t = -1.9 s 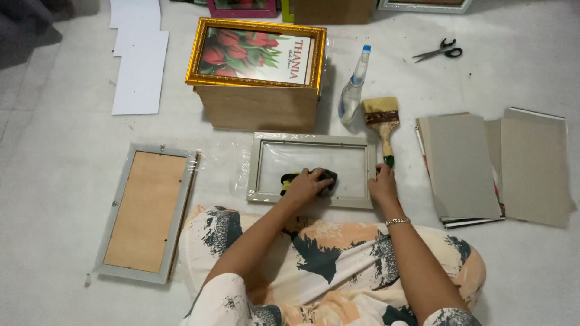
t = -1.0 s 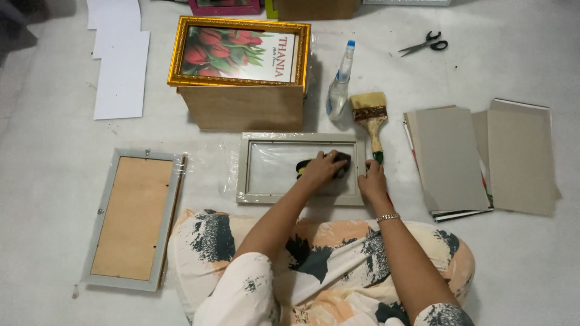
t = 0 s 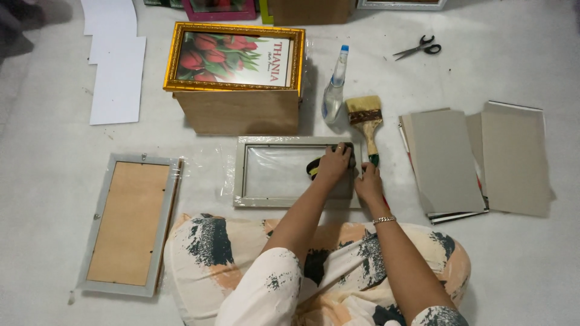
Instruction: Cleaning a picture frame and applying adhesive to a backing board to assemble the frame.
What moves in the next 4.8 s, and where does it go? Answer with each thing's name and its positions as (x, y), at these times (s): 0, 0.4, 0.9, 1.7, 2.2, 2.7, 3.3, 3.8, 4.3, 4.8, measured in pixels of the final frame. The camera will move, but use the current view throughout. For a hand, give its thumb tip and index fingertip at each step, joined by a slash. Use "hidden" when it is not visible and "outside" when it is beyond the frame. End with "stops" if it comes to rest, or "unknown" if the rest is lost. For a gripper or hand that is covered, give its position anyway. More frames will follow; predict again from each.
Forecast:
black and yellow cloth: (331, 165) (326, 190) (246, 189) (296, 175) (288, 171) (260, 171) (340, 170) (257, 176) (334, 180) (253, 185)
left hand: (343, 161)/(348, 149) (334, 195)/(344, 192) (247, 191)/(261, 187) (306, 175)/(313, 165) (296, 167)/(294, 153) (263, 164)/(251, 149) (349, 173)/(350, 153) (265, 175)/(255, 156) (344, 179)/(352, 166) (258, 183)/(268, 171)

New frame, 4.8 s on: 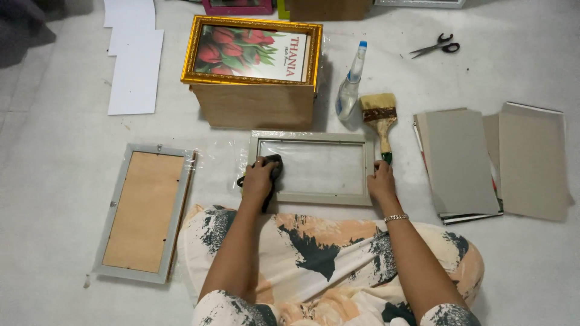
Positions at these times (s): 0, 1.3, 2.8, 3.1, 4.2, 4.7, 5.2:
black and yellow cloth: (263, 177) (302, 172) (308, 166) (272, 164) (284, 171) (328, 176) (277, 178)
left hand: (267, 176)/(278, 164) (307, 186)/(317, 176) (315, 160)/(320, 148) (282, 160)/(274, 146) (296, 174)/(297, 157) (334, 182)/(342, 176) (281, 179)/(294, 175)

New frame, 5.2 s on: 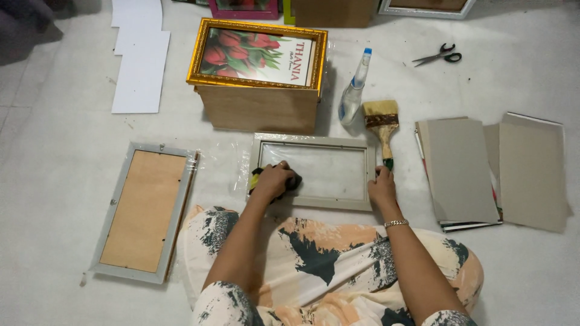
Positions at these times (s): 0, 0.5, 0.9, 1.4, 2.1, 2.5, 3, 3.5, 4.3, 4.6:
black and yellow cloth: (276, 181) (332, 182) (264, 185) (318, 181) (271, 170) (327, 168) (308, 179) (392, 159) (401, 153) (400, 151)
left hand: (281, 183)/(294, 179) (336, 189)/(349, 184) (265, 181)/(278, 179) (323, 184)/(337, 183) (274, 170)/(270, 152) (339, 170)/(335, 152) (311, 181)/(321, 174) (392, 161)/(389, 138) (292, 181)/(291, 161) (272, 179)/(265, 162)
right hand: (372, 182)/(378, 169) (373, 183)/(379, 169) (374, 182)/(379, 168) (373, 182)/(378, 169) (373, 183)/(378, 169) (373, 183)/(379, 169) (382, 176)/(378, 170) (415, 162)/(416, 156) (403, 165)/(419, 154) (389, 171)/(405, 158)

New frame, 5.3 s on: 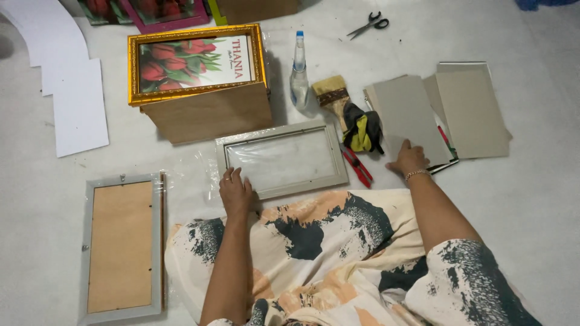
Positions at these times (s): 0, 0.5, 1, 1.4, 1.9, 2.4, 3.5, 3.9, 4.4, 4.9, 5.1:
grey cardboard insert sheet: (411, 122) (404, 118) (416, 107) (333, 105) (284, 160) stops
clear plastic wrap: (190, 176) (190, 176) (190, 176) (190, 176) (190, 176) (190, 176) (190, 176) (192, 178) (188, 177) (237, 168) (264, 166)
left hand: (247, 181)/(240, 169) (248, 179)/(243, 170) (249, 180)/(243, 171) (242, 173)/(242, 171) (243, 181)/(239, 180) (248, 186)/(241, 172) (191, 190)/(180, 210) (175, 185)/(175, 190) (153, 175)/(154, 177) (262, 148)/(257, 134) (306, 163)/(304, 147)
right hand: (388, 164)/(407, 145) (411, 150)/(410, 149) (432, 131)/(434, 132) (336, 168)/(327, 160) (315, 176)/(312, 176) (319, 178)/(317, 168) (325, 175)/(325, 166) (326, 174)/(325, 170) (325, 173)/(323, 169) (325, 169)/(323, 164) (331, 161)/(329, 157)

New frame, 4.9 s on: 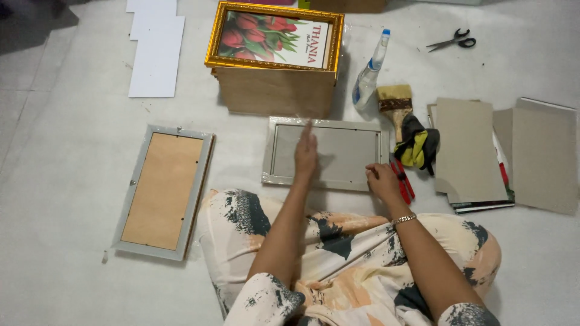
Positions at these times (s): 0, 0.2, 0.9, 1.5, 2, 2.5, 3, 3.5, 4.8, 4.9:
clear plastic wrap: (288, 149) (311, 155) (321, 155) (320, 156) (319, 156) (320, 155) (320, 153) (317, 153) stops
left hand: (314, 136)/(312, 122) (350, 163)/(353, 147) (323, 171)/(325, 155) (288, 168)/(278, 149) (290, 165)/(280, 148) (286, 162)/(273, 143) (280, 163)/(268, 146) (285, 167)/(280, 150) (293, 174)/(285, 153) (293, 174)/(285, 153)
right hand: (368, 173)/(366, 168) (377, 167)/(375, 162) (371, 171)/(375, 156) (373, 172)/(375, 159) (372, 173)/(375, 159) (378, 171)/(385, 155) (380, 173)/(389, 155) (370, 174)/(373, 159) (367, 165)/(377, 152) (369, 165)/(377, 153)

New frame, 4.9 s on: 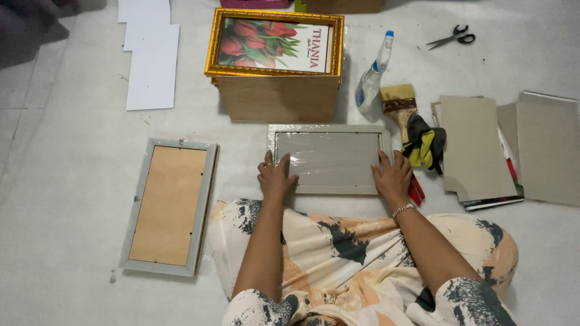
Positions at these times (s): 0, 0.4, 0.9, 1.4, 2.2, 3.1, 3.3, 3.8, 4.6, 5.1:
grey cardboard insert sheet: (328, 159) (325, 160) (365, 149) stops
brown wooden backing board: (279, 99) (279, 99) (285, 102) (296, 91) (281, 147) (298, 151) (301, 153) (303, 154) (304, 155) (308, 156)
left hand: (296, 178)/(287, 157) (297, 176)/(284, 153) (288, 166)/(275, 153) (256, 151)/(235, 146) (236, 148)/(222, 140) (254, 149)/(240, 142) (259, 151)/(244, 142) (260, 150)/(246, 143) (280, 160)/(247, 146) (284, 161)/(252, 149)
right hand: (372, 164)/(380, 151) (377, 154)/(381, 144) (328, 112)/(339, 107) (350, 113)/(354, 113) (333, 166)/(337, 145) (356, 162)/(370, 145) (353, 165)/(369, 145) (355, 169)/(359, 151) (358, 169)/(359, 152) (355, 173)/(360, 151)

